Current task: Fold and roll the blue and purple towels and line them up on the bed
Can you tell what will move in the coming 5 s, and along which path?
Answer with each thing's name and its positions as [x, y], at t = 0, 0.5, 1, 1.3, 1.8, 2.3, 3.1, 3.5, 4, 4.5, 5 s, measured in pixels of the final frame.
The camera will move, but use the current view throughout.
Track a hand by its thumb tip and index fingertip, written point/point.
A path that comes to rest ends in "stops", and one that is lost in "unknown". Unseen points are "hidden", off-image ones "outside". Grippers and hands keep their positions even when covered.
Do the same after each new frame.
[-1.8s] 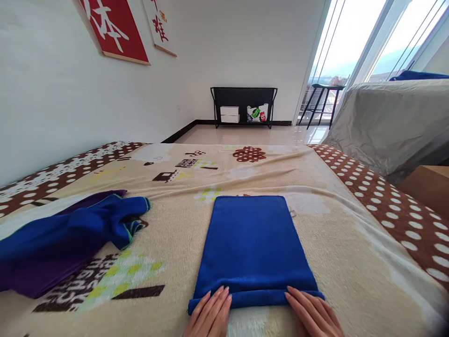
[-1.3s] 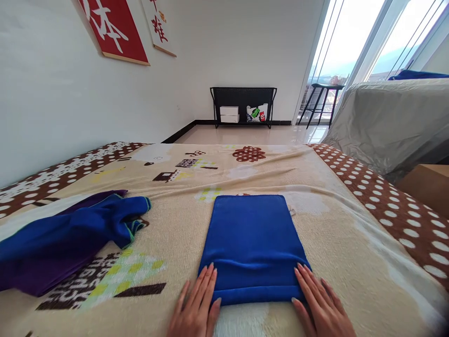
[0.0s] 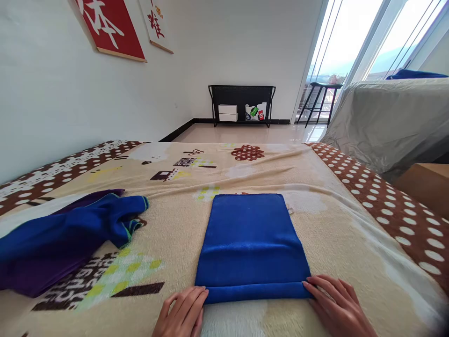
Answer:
plain blue towel: [253, 249] [252, 252] [253, 256] [253, 255] [253, 256] [253, 254] [253, 253] [253, 253] [253, 249] [252, 266] [251, 263]
right hand: [314, 301]/[305, 285] [317, 296]/[314, 288] [272, 303]/[259, 292] [302, 297]/[291, 275] [284, 301]/[279, 290] [296, 295]/[285, 283] [260, 291]/[258, 267] [312, 295]/[303, 277] [314, 288]/[303, 278] [310, 308]/[298, 291] [293, 298]/[289, 274]

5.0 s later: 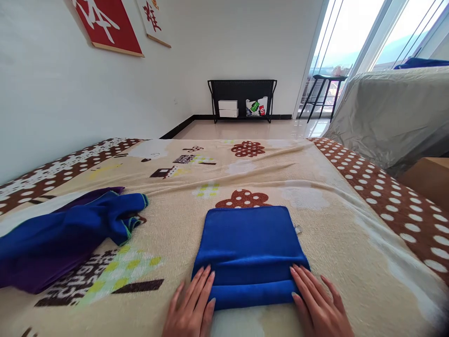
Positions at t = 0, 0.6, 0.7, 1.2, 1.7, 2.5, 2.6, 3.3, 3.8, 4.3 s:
plain blue towel: [250, 260] [248, 258] [249, 259] [249, 257] [247, 275] [248, 267] stops
left hand: [212, 298]/[219, 275] [218, 283]/[218, 259] [210, 287]/[214, 265] [197, 300]/[212, 285] [215, 312]/[228, 290] [241, 299]/[248, 275] [241, 293]/[246, 267] [246, 289]/[250, 264] [206, 283]/[210, 257] unknown
right hand: [292, 296]/[288, 272] [291, 287]/[289, 260] [298, 292]/[294, 265] [311, 296]/[298, 278] [306, 316]/[289, 296] [264, 297]/[253, 275] [264, 291]/[258, 267] [257, 287]/[251, 263] [289, 277]/[288, 252] [316, 303]/[303, 284]

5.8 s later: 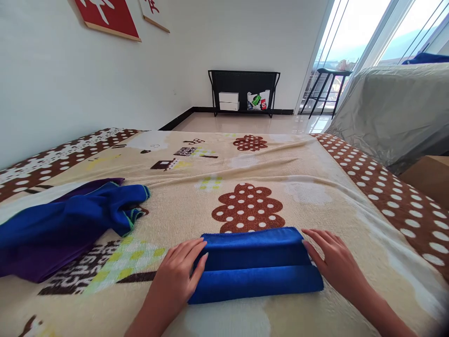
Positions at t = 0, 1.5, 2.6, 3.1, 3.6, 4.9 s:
plain blue towel: [255, 267] [254, 258] [255, 265] [253, 264] [251, 276] [250, 245]
left hand: [206, 258]/[209, 244] [214, 232]/[221, 230] [195, 292]/[212, 272] [196, 295]/[200, 276] [190, 294]/[199, 276] [233, 256]/[245, 235]
right hand: [304, 246]/[300, 234] [287, 230]/[279, 226] [313, 285]/[299, 265] [311, 281]/[303, 263] [312, 276]/[309, 263] [277, 252]/[258, 232]

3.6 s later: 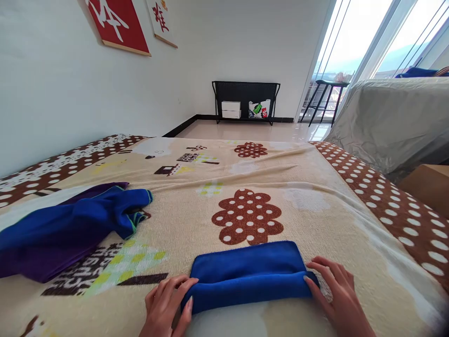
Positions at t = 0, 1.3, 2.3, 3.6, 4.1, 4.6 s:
plain blue towel: [249, 280] [248, 249] [249, 246] hidden outside [436, 220]
left hand: [189, 297]/[199, 279] [232, 260]/[244, 240] [209, 257]/[216, 237] unknown
right hand: [309, 281]/[306, 269] [276, 256]/[257, 237] [289, 250]/[280, 229] unknown

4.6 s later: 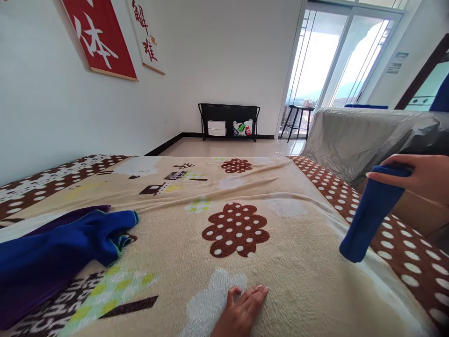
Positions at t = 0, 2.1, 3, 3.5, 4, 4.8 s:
plain blue towel: [370, 213] [322, 200] stops
blue towel with green trim: [63, 247] [106, 238] [261, 251] [269, 255] [268, 257] [270, 260]
left hand: [258, 314]/[268, 291] [178, 231]/[179, 232] [231, 231]/[228, 234] [254, 252]/[259, 253] [253, 249]/[253, 238] [250, 251]/[255, 238]

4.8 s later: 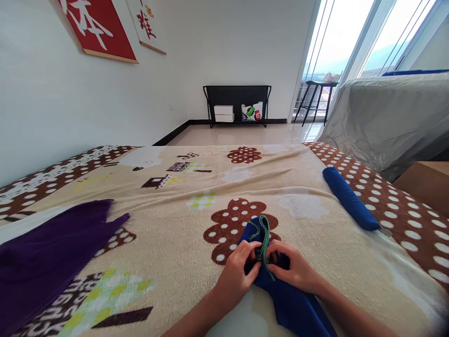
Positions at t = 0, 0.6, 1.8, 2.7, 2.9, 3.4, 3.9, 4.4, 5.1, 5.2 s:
blue towel with green trim: [282, 286] [282, 285] [283, 286] [284, 288] [284, 289] [284, 289] [283, 286] [283, 286] [280, 282] [277, 275]
left hand: [257, 263]/[263, 248] [258, 257]/[260, 253] [259, 260]/[263, 258] [260, 255]/[258, 257] [259, 256]/[258, 258] [257, 256]/[257, 260] [257, 258]/[258, 261] [256, 260]/[257, 262] [237, 250]/[236, 255] [213, 237]/[218, 240]
right hand: [268, 266]/[269, 263] [268, 252]/[268, 247] [268, 251]/[266, 254] [264, 251]/[272, 260] [265, 251]/[271, 261] [264, 252]/[270, 262] [264, 253]/[268, 263] [263, 254]/[267, 263] [285, 227]/[288, 235] [310, 213]/[314, 224]

